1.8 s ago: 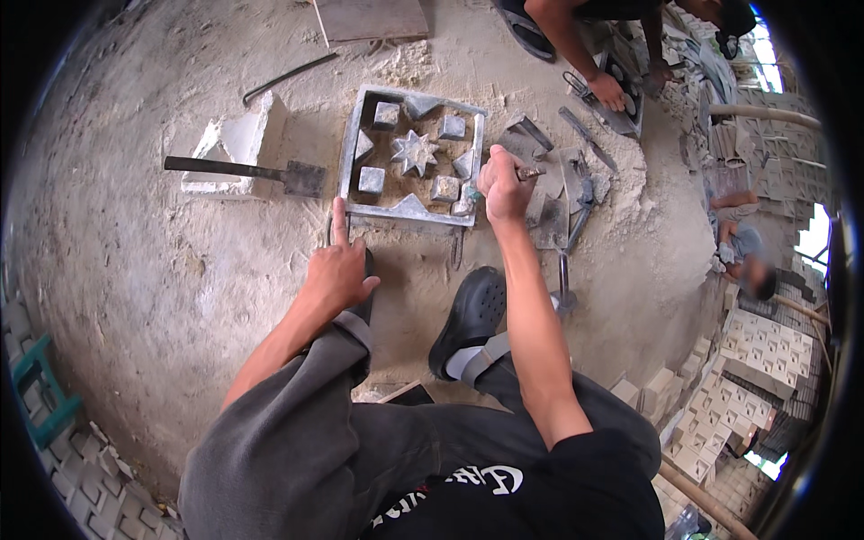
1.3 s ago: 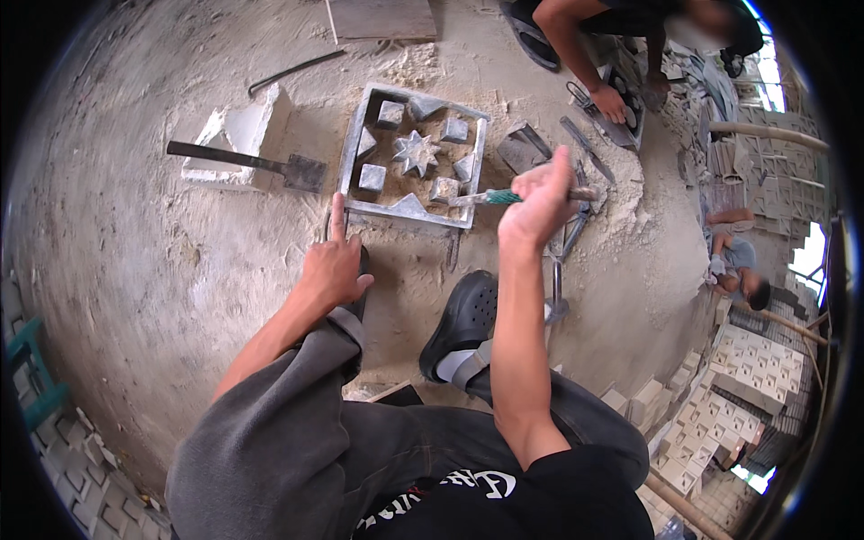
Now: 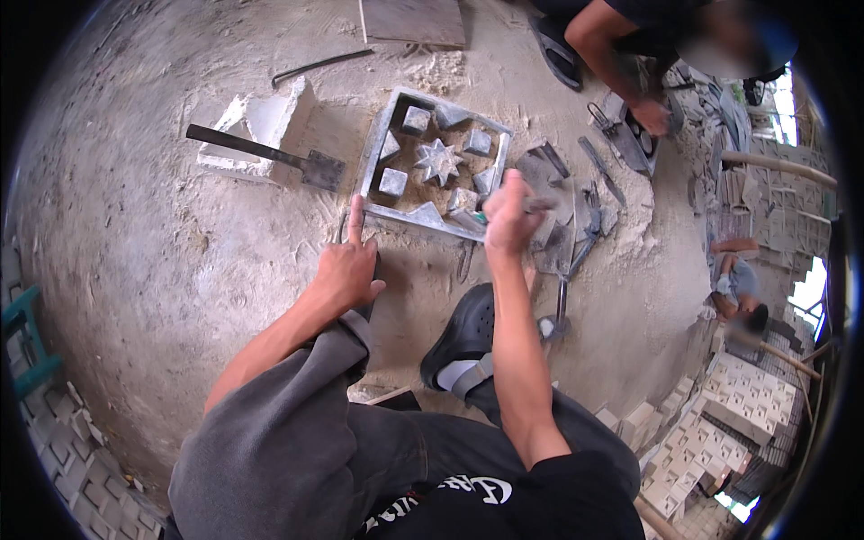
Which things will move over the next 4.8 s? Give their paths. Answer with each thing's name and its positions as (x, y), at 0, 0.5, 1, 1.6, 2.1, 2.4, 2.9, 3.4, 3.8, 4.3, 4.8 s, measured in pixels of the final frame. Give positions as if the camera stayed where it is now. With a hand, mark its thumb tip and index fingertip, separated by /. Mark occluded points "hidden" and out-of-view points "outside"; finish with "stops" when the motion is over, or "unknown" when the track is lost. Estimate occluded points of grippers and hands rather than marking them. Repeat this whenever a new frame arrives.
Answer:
chisel scraper with green-wrapped handle: (499, 212) (487, 195) (478, 181) (489, 187) (477, 183) (473, 190) (512, 192) (493, 190) (482, 193) (466, 185) (464, 185)
right hand: (515, 170)/(507, 207) (491, 155)/(485, 192) (466, 146)/(470, 181) (481, 163)/(483, 196) (455, 167)/(469, 196) (450, 177)/(469, 202) (507, 161)/(511, 202) (485, 156)/(485, 194) (470, 163)/(475, 198) (462, 151)/(463, 189) (477, 146)/(477, 189)

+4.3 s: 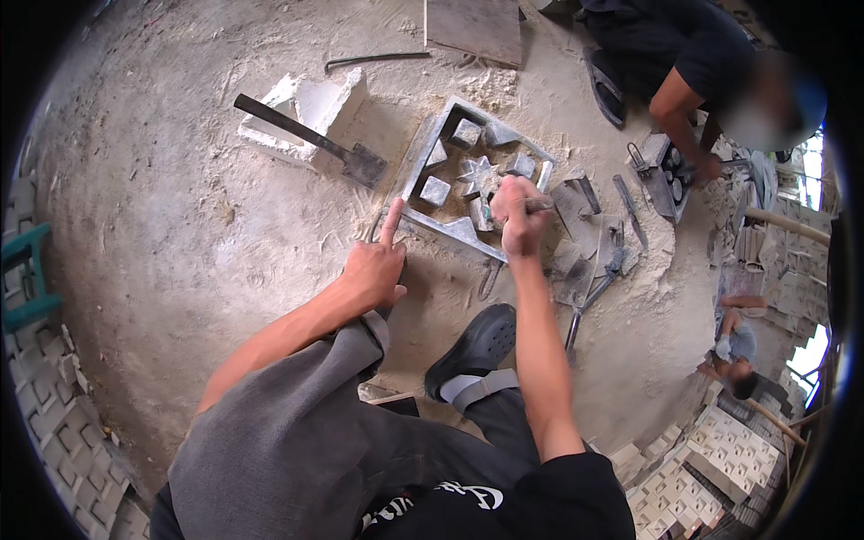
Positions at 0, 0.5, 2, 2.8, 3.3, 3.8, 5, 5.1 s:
chisel scraper with green-wrapped handle: (510, 208) (510, 209) (562, 208) (602, 233) (561, 210) (552, 205) (547, 208) (545, 217)
left hand: (400, 290)/(389, 254) (407, 293)/(394, 258) (409, 277)/(392, 238) (487, 231)/(482, 160) (496, 230)/(484, 158) stops
right hand: (513, 174)/(507, 211) (530, 173)/(522, 215) (565, 175)/(560, 204) (631, 200)/(612, 227) (573, 175)/(556, 201) (560, 169)/(549, 194) (541, 184)/(542, 209) (546, 195)/(542, 214)

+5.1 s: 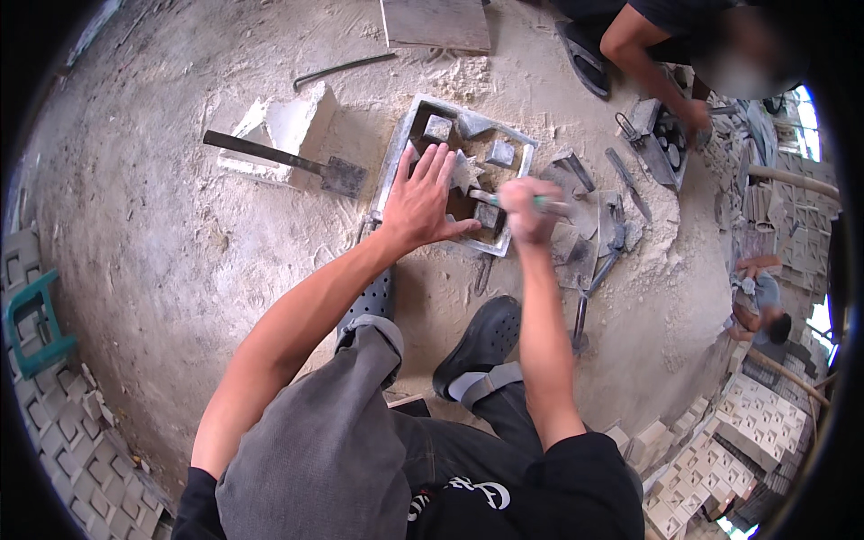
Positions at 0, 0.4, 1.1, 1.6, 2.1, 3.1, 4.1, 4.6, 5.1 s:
chisel scraper with green-wrapped handle: (521, 202) (532, 206) (519, 191) (520, 179) (525, 185) (532, 209) (516, 186) (544, 167) (543, 156)
right hand: (518, 180)/(518, 200) (530, 195)/(529, 213) (507, 173)/(507, 197) (501, 156)/(507, 182) (512, 158)/(519, 185) (543, 166)/(535, 215) (510, 151)/(514, 193) (540, 135)/(531, 170) (534, 124)/(526, 159)

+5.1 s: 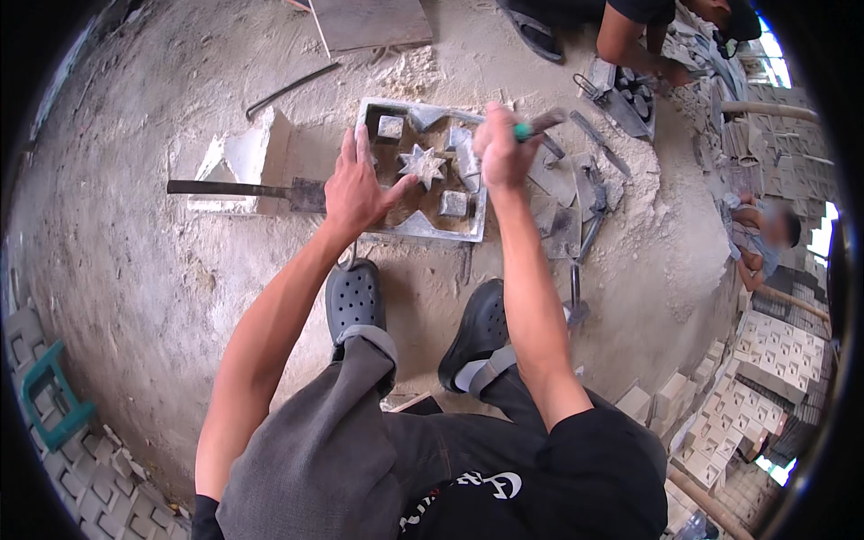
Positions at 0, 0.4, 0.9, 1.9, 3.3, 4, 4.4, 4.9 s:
chisel scraper with green-wrapped handle: (508, 138) (506, 157) (494, 170) (500, 150) (495, 115) (516, 143) (521, 125) (537, 111)
right hand: (492, 107)/(491, 144) (480, 133)/(488, 169) (477, 155)/(485, 184) (478, 131)/(486, 162) (467, 93)/(482, 118) (504, 114)/(511, 151) (508, 97)/(514, 124) (523, 80)/(526, 111)

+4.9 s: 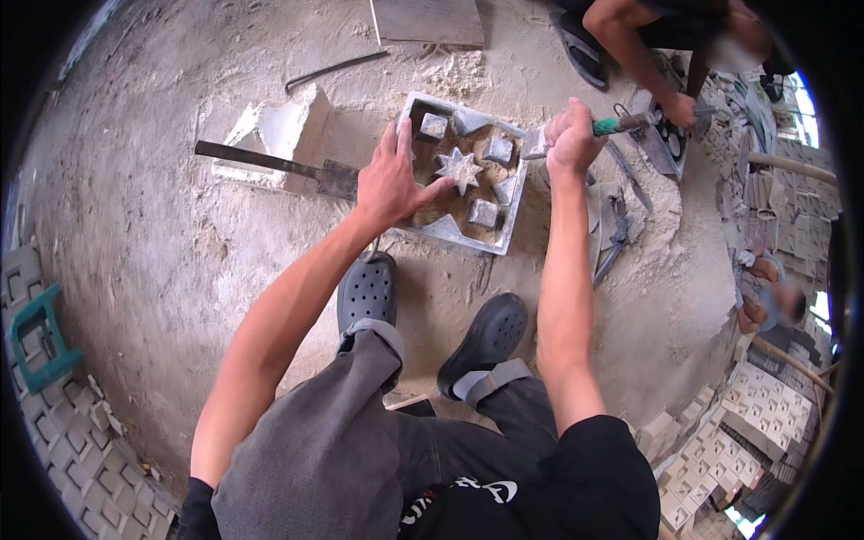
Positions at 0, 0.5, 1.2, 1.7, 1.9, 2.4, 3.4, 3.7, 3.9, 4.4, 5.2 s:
chisel scraper with green-wrapped handle: (581, 132) (559, 147) (563, 151) (583, 151) (561, 142) (558, 166) (557, 161) (554, 168) (542, 164) (551, 166) (542, 160)
right hand: (572, 99)/(571, 131) (539, 115)/(544, 144) (546, 121)/(553, 153) (574, 117)/(576, 152) (551, 120)/(550, 146) (558, 132)/(548, 159) (556, 131)/(548, 151) (547, 136)/(543, 162) (531, 136)/(532, 168) (532, 136)/(536, 167) (539, 127)/(536, 158)

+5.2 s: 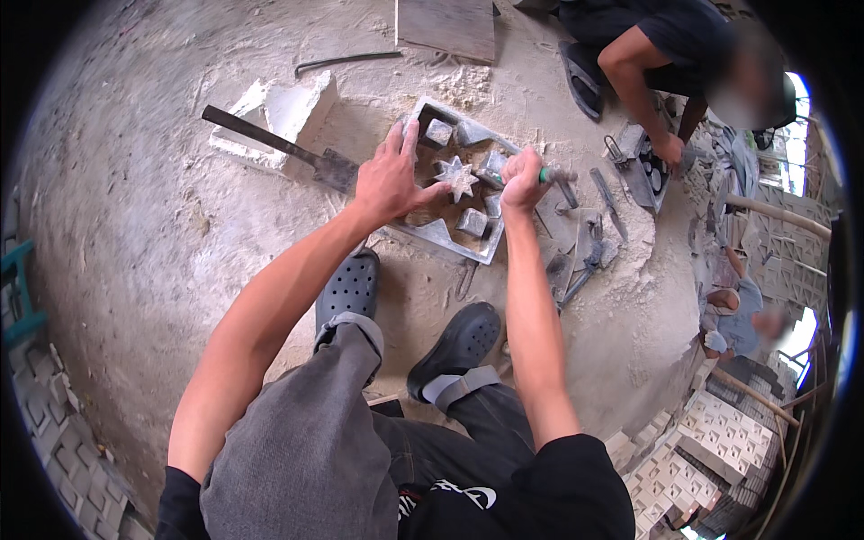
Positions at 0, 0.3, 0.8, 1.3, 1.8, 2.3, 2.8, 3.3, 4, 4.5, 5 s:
chisel scraper with green-wrapped handle: (527, 177) (537, 177) (521, 168) (512, 174) (515, 187) (541, 177) (538, 134) (550, 127) (534, 138) (539, 133) (531, 129)
right hand: (529, 146)/(522, 175) (538, 145)/(530, 175) (528, 138)/(519, 164) (526, 138)/(521, 173) (526, 151)/(512, 182) (572, 144)/(559, 175) (543, 94)/(546, 127) (556, 93)/(559, 125) (539, 106)/(541, 138) (535, 104)/(534, 133) (530, 101)/(533, 131)

